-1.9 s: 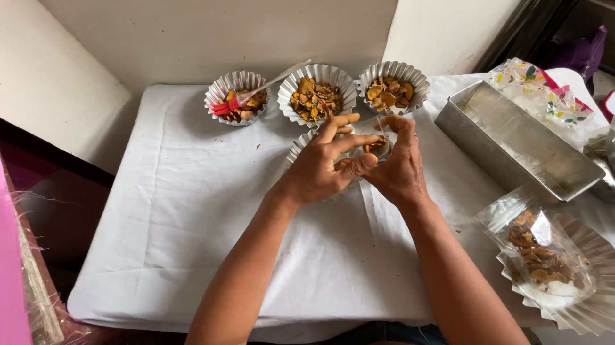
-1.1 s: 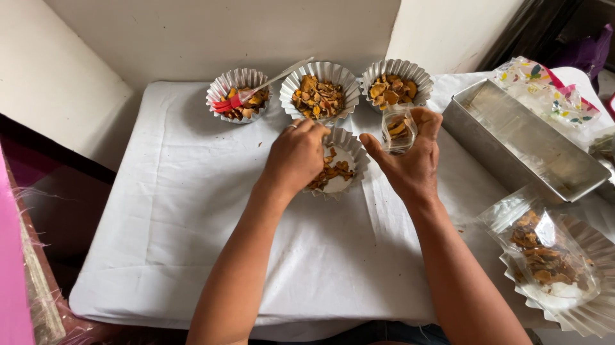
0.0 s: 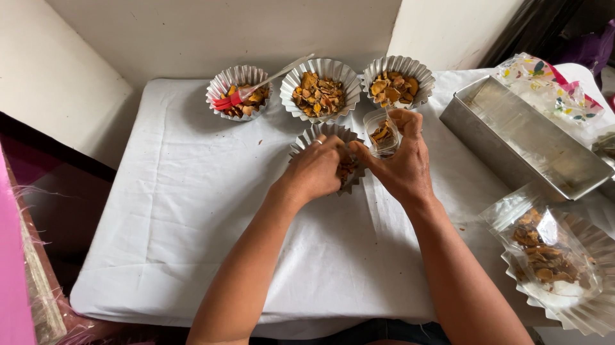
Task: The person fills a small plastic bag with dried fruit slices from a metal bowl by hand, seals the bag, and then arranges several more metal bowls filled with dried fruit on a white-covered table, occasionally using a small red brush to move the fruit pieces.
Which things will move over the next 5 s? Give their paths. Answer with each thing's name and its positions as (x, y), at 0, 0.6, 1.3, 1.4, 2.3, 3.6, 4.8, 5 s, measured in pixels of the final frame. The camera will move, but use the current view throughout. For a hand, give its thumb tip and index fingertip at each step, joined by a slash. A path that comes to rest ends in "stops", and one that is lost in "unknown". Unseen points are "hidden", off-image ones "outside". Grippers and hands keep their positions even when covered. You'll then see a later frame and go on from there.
small clear plastic bag: (381, 132) (374, 134) (371, 135) (371, 134) (372, 139) (389, 130) (375, 131) (366, 136)
dried fruit slices: (345, 170) (345, 170) (345, 170) (345, 170) (345, 170) (346, 169) (324, 122) (325, 113)
left hand: (328, 176)/(338, 166) (316, 186)/(322, 184) (348, 175)/(337, 169) (348, 175)/(337, 168) (329, 136)/(324, 141) (349, 173)/(336, 168) (335, 127)/(332, 129) (343, 114)/(339, 116)
right hand: (350, 143)/(393, 113) (346, 149)/(387, 114) (342, 152)/(382, 114) (341, 153)/(382, 115) (345, 161)/(381, 118) (354, 141)/(404, 111) (349, 153)/(392, 121) (341, 160)/(380, 124)

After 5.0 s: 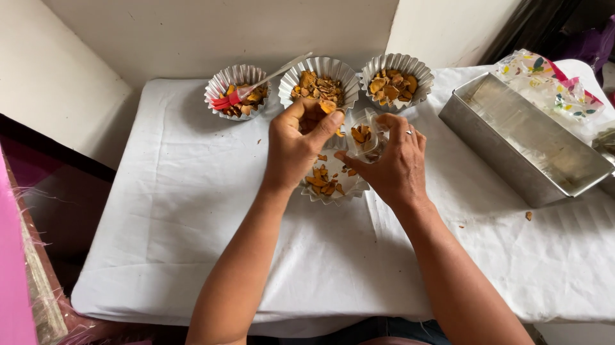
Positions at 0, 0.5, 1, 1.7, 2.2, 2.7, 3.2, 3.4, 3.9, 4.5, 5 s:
small clear plastic bag: (365, 135) (366, 138) (371, 132) (367, 134) (365, 138) (365, 141) (362, 140) (364, 140) (372, 133) (360, 105) (360, 107)
dried fruit slices: (320, 113) (329, 137) (370, 135) (363, 136) (363, 137) (362, 141) (357, 140) (361, 140) (370, 130) (360, 112) (358, 114)
left hand: (342, 113)/(337, 116) (354, 124)/(359, 119) (320, 160)/(324, 151) (319, 174)/(324, 174) (328, 109)/(324, 105) (356, 126)/(352, 119) (336, 129)/(353, 117) (335, 132)/(351, 134) (381, 163)/(370, 136) (319, 108)/(327, 99) (339, 114)/(330, 107)
right hand: (340, 160)/(379, 124) (342, 163)/(380, 123) (343, 154)/(387, 114) (342, 156)/(381, 114) (344, 160)/(379, 122) (345, 166)/(376, 124) (341, 164)/(377, 122) (340, 162)/(378, 121) (353, 160)/(384, 118) (405, 110)/(395, 119) (403, 116)/(394, 127)

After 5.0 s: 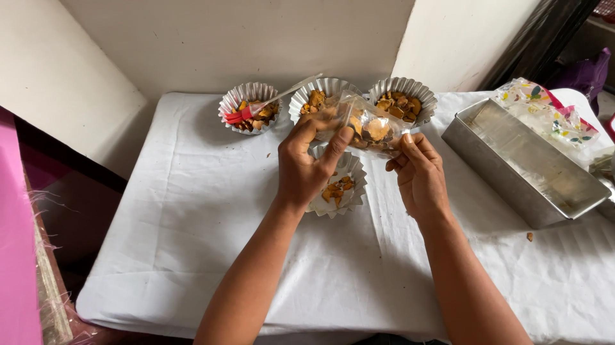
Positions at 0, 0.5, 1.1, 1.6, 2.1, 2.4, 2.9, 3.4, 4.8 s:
small clear plastic bag: (369, 126) (368, 120) (418, 139) (413, 141) (408, 139) (405, 138) (395, 142) (391, 143) (371, 158)
dried fruit slices: (370, 131) (369, 125) (419, 139) (412, 142) (406, 140) (403, 140) (393, 142) (389, 142) (364, 154)
left hand: (351, 131)/(341, 125) (346, 132)/(346, 120) (372, 153)/(365, 122) (332, 187)/(339, 183) (331, 192)/(336, 192) (314, 193)/(313, 189) (327, 194)/(330, 188) (330, 192)/(334, 192) (356, 148)/(373, 136)
right hand: (408, 134)/(400, 145) (402, 135)/(406, 131) (394, 147)/(455, 109) (388, 156)/(430, 121) (385, 158)/(425, 117) (383, 160)/(422, 118) (377, 163)/(415, 114) (374, 165)/(410, 114) (356, 176)/(380, 123)

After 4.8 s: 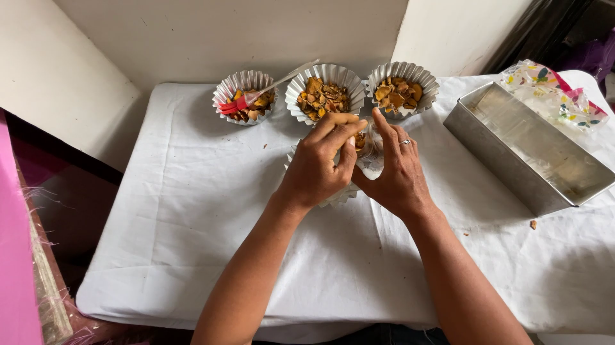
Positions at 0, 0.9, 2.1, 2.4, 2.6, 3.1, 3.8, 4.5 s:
small clear plastic bag: (368, 147) (383, 134) (378, 137) (379, 136) (370, 141) (368, 145) (375, 138) (374, 144)
dried fruit slices: (360, 142) (381, 133) (375, 135) (376, 134) (365, 141) (362, 144) (372, 138) (366, 136)
left hand: (352, 136)/(369, 123) (332, 182)/(342, 163) (336, 175)/(336, 171) (329, 161)/(334, 156) (342, 123)/(347, 116) (356, 127)/(358, 109) (332, 174)/(330, 177) (371, 144)/(362, 137)
right hand: (353, 165)/(377, 109) (363, 153)/(401, 97) (361, 156)/(396, 101) (362, 156)/(397, 101) (357, 159)/(383, 107) (354, 161)/(380, 109) (358, 157)/(392, 105) (355, 161)/(383, 110)

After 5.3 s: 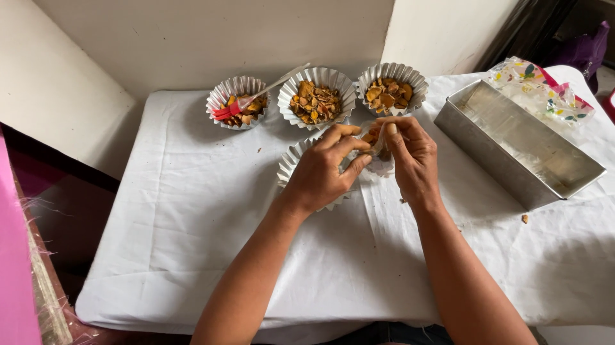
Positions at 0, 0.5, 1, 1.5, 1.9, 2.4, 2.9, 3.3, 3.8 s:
small clear plastic bag: (379, 147) (379, 147) (383, 162) (388, 158) (381, 162) (377, 167) (373, 174) (376, 175) (347, 172)
dried fruit slices: (376, 141) (377, 143) (385, 168) (390, 164) (382, 168) (376, 173) (373, 179) (377, 182) (349, 177)
left hand: (368, 157)/(368, 147) (366, 156)/(364, 154) (375, 161)/(374, 149) (374, 150)/(371, 147) (368, 145)/(356, 112) (366, 145)/(365, 147) (359, 145)/(356, 153) (363, 154)/(342, 164) (334, 155)/(320, 167)
right hand: (386, 126)/(376, 124) (386, 124)/(375, 125) (385, 129)/(380, 133) (383, 127)/(378, 137) (381, 138)/(378, 144) (373, 140)/(373, 147) (375, 139)/(366, 149) (391, 135)/(383, 146) (370, 142)/(360, 144)

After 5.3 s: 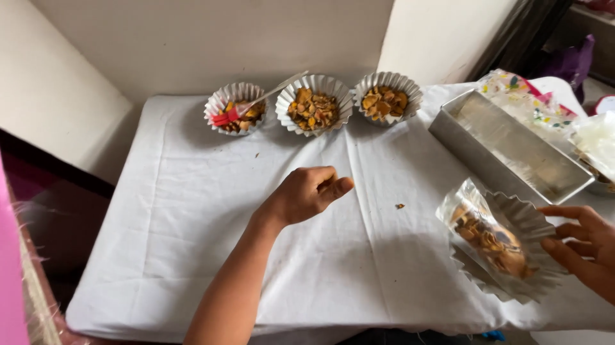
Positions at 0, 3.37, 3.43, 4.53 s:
fluted metal bowl: (506, 247) (560, 269) stops
fluted metal bowl of dried fruit: hidden (335, 318) (333, 316) (165, 116)
left hand: (352, 183)/(314, 192) (339, 342)/(344, 292) (331, 339)/(339, 293) (155, 140)/(158, 137)
right hand: (546, 242)/(542, 210) (516, 331)/(504, 270) (480, 342)/(472, 276) unknown

